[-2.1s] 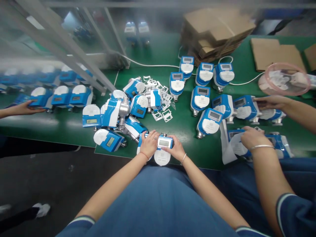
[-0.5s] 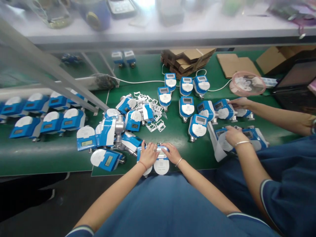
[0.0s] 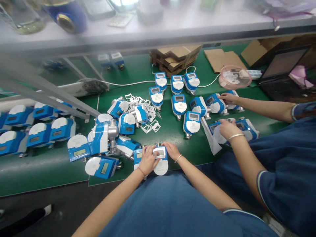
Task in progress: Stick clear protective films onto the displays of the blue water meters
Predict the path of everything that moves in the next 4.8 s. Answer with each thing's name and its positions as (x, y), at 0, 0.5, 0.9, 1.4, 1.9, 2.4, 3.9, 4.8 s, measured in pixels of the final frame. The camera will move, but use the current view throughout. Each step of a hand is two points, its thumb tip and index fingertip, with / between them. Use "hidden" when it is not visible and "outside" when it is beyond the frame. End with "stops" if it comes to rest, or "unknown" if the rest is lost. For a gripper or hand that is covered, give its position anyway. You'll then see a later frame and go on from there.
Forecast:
blue water meter: (160, 160) (160, 160) (159, 160) (175, 141) (177, 134) (178, 134) (194, 121) (192, 124)
blue water meter: (140, 160) (140, 160) (140, 160) (143, 163) (147, 161) (147, 161) (153, 146) (164, 147)
blue water meter: (192, 123) (192, 123) (192, 123) (192, 123) (193, 121) (187, 97) stops
blue water meter: (179, 105) (179, 105) (179, 105) (179, 105) (179, 105) (181, 104) (174, 101) (174, 101)
left hand: (159, 158)/(158, 155) (160, 153)/(160, 147) (144, 141)/(143, 139) (144, 151)/(146, 157) (161, 139)/(159, 142) (176, 133)/(170, 136) (141, 139)/(141, 141) (148, 134)/(147, 132)
right hand: (161, 147)/(160, 143) (164, 149)/(163, 145) (162, 156)/(162, 153) (176, 139)/(176, 137) (181, 119)/(189, 113) (178, 103)/(183, 101) (188, 123)/(188, 122) (164, 150)/(167, 147)

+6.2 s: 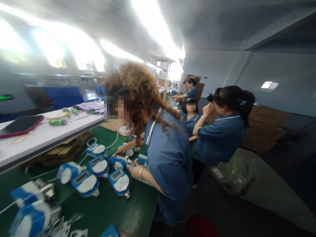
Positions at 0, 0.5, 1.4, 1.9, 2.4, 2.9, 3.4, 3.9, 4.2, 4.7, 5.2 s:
blue water meter: hidden outside outside outside outside outside outside outside outside outside (122, 225)

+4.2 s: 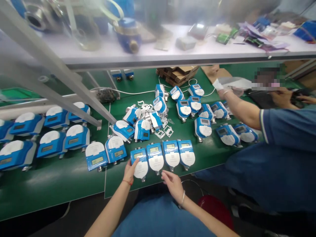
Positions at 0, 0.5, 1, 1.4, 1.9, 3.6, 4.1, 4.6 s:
blue water meter: (186, 153) (183, 149) (192, 152) (197, 153) stops
blue water meter: (140, 163) (140, 161) (149, 164) (153, 163) stops
blue water meter: (96, 156) (96, 156) (96, 156) (96, 156) (96, 155) (134, 167) hidden hidden
left hand: (137, 157)/(137, 156) (137, 155)/(136, 153) (145, 157)/(143, 155) (147, 155)/(146, 153) (100, 160)/(98, 158) (130, 167)/(131, 165) unknown
right hand: (166, 169)/(167, 167) (186, 147)/(185, 145) (194, 149)/(193, 147) (198, 148)/(196, 149) (202, 149)/(205, 148) (142, 191)/(143, 185) (240, 106)/(220, 103) (188, 49)/(183, 37)

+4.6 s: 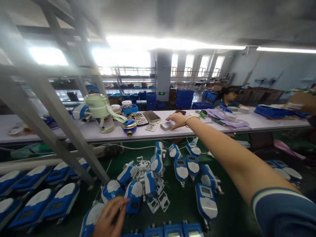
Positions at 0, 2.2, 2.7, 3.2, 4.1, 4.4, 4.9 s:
stack of protective films: (167, 125) hidden outside outside outside outside outside
left hand: (122, 204)/(127, 199) (107, 229)/(108, 217) outside outside outside outside outside
right hand: (168, 129)/(166, 122) (108, 199)/(108, 178) (199, 186)/(196, 180) outside outside outside outside

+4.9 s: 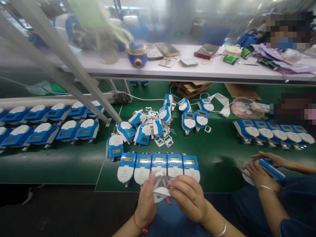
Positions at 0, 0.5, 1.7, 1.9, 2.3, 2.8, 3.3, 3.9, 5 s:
stack of protective films: (160, 188) (151, 173) (181, 172) (185, 174) stops
clear protective film: (165, 182) (155, 166) (210, 163) (210, 158) (197, 150) (192, 157) (191, 157) (191, 154) (192, 153)
left hand: (155, 172)/(166, 178) (143, 163)/(153, 165) (182, 168)/(182, 165) (187, 172)/(186, 168) (187, 170)/(186, 168) stops
right hand: (175, 192)/(169, 190) (163, 186)/(156, 185) (217, 176)/(216, 179) (217, 170)/(216, 172) (202, 162)/(203, 165) (198, 168)/(199, 171) stops

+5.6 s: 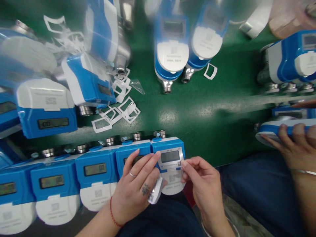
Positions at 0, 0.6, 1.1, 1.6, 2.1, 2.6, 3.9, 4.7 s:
blue water meter: (169, 165) (169, 165) (169, 165) (171, 165) (229, 92) hidden hidden hidden
stack of protective films: (156, 190) (155, 190) (169, 192) (171, 205) (130, 226) outside hidden hidden
clear protective film: (170, 159) (170, 158) (173, 158) (173, 162) (242, 77) hidden hidden hidden
left hand: (161, 177)/(160, 174) (162, 177)/(160, 174) (170, 181)/(174, 175) (167, 195)/(175, 188) (127, 207)/(146, 199) outside/(137, 212) unknown
right hand: (182, 162)/(183, 167) (181, 161)/(184, 168) (183, 162)/(186, 169) (172, 156)/(174, 144) (242, 76)/(229, 86) outside unknown

